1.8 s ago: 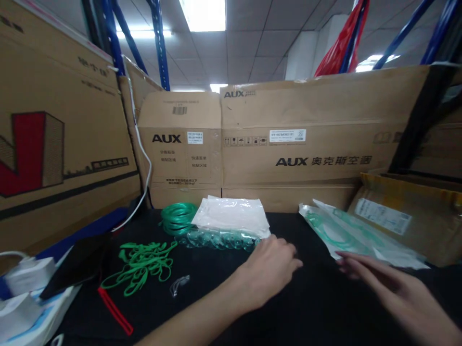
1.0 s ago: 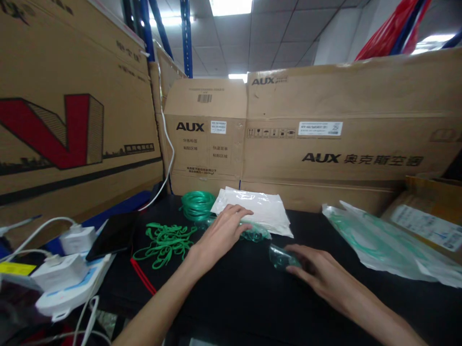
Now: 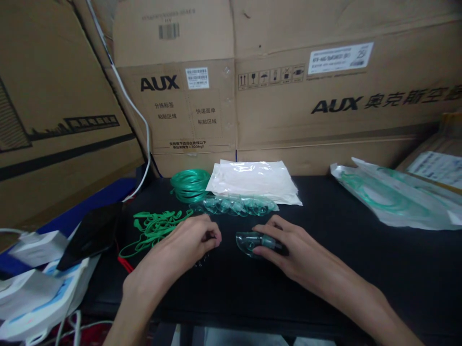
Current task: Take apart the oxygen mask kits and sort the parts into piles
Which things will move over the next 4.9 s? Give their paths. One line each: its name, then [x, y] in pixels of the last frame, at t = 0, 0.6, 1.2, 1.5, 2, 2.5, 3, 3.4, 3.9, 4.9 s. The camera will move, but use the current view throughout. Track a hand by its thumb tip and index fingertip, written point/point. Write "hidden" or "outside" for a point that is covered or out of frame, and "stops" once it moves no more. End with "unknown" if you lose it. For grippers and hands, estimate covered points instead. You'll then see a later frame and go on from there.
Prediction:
clear green oxygen mask: [254, 243] [265, 242] [264, 243] [265, 243] [264, 247] [268, 239] [271, 218] [274, 218] [277, 218] [281, 227]
metal nose clip: [217, 248] [227, 250] [242, 234] [242, 235] [243, 239] [247, 231] [255, 208] [262, 207] [266, 214] [271, 220]
left hand: [215, 241]/[220, 242] [219, 247]/[234, 247] [246, 243]/[248, 233] [246, 245]/[252, 231] [244, 249]/[253, 235] [251, 237]/[249, 222] [262, 213]/[261, 225] [263, 214]/[262, 222] [267, 219]/[262, 213] [268, 226]/[267, 230]
right hand: [256, 247]/[250, 238] [266, 250]/[258, 230] [258, 248]/[257, 243] [257, 251]/[256, 246] [256, 260]/[253, 251] [257, 252]/[251, 239] [264, 226]/[260, 212] [273, 218]/[264, 206] [275, 231]/[272, 207] [275, 222]/[271, 223]

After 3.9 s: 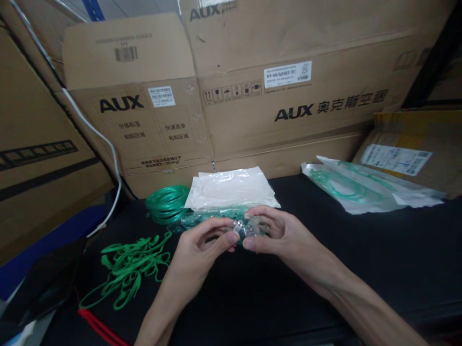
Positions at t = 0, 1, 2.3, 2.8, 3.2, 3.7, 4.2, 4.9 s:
clear green oxygen mask: [249, 231] [253, 241] [250, 237] [249, 237] [251, 239] [252, 238] [252, 239] [247, 253]
metal nose clip: [238, 228] [242, 234] [242, 228] [242, 231] [244, 232] [246, 233] [249, 235] [250, 254]
left hand: [239, 233]/[236, 227] [241, 240]/[241, 245] [234, 229]/[236, 235] [236, 230]/[237, 238] [238, 232]/[239, 238] [239, 235]/[241, 241] [243, 246]/[243, 244] [237, 252]/[245, 259]
right hand: [245, 247]/[244, 220] [244, 237]/[242, 238] [246, 232]/[242, 233] [246, 236]/[242, 239] [247, 239]/[245, 243] [246, 234]/[248, 239] [253, 233]/[251, 235] [246, 264]/[248, 262]

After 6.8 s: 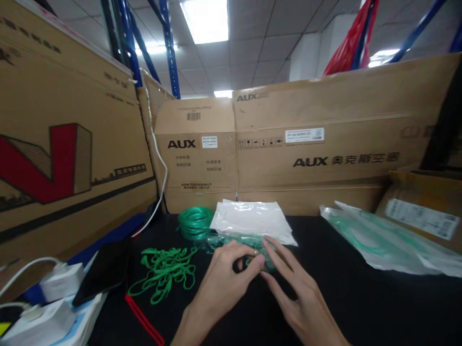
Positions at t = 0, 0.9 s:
clear green oxygen mask: [258, 261] [262, 270]
left hand: [261, 258]/[263, 264] [161, 269]/[161, 273]
right hand: [268, 275]/[261, 244] [257, 277]/[251, 257]

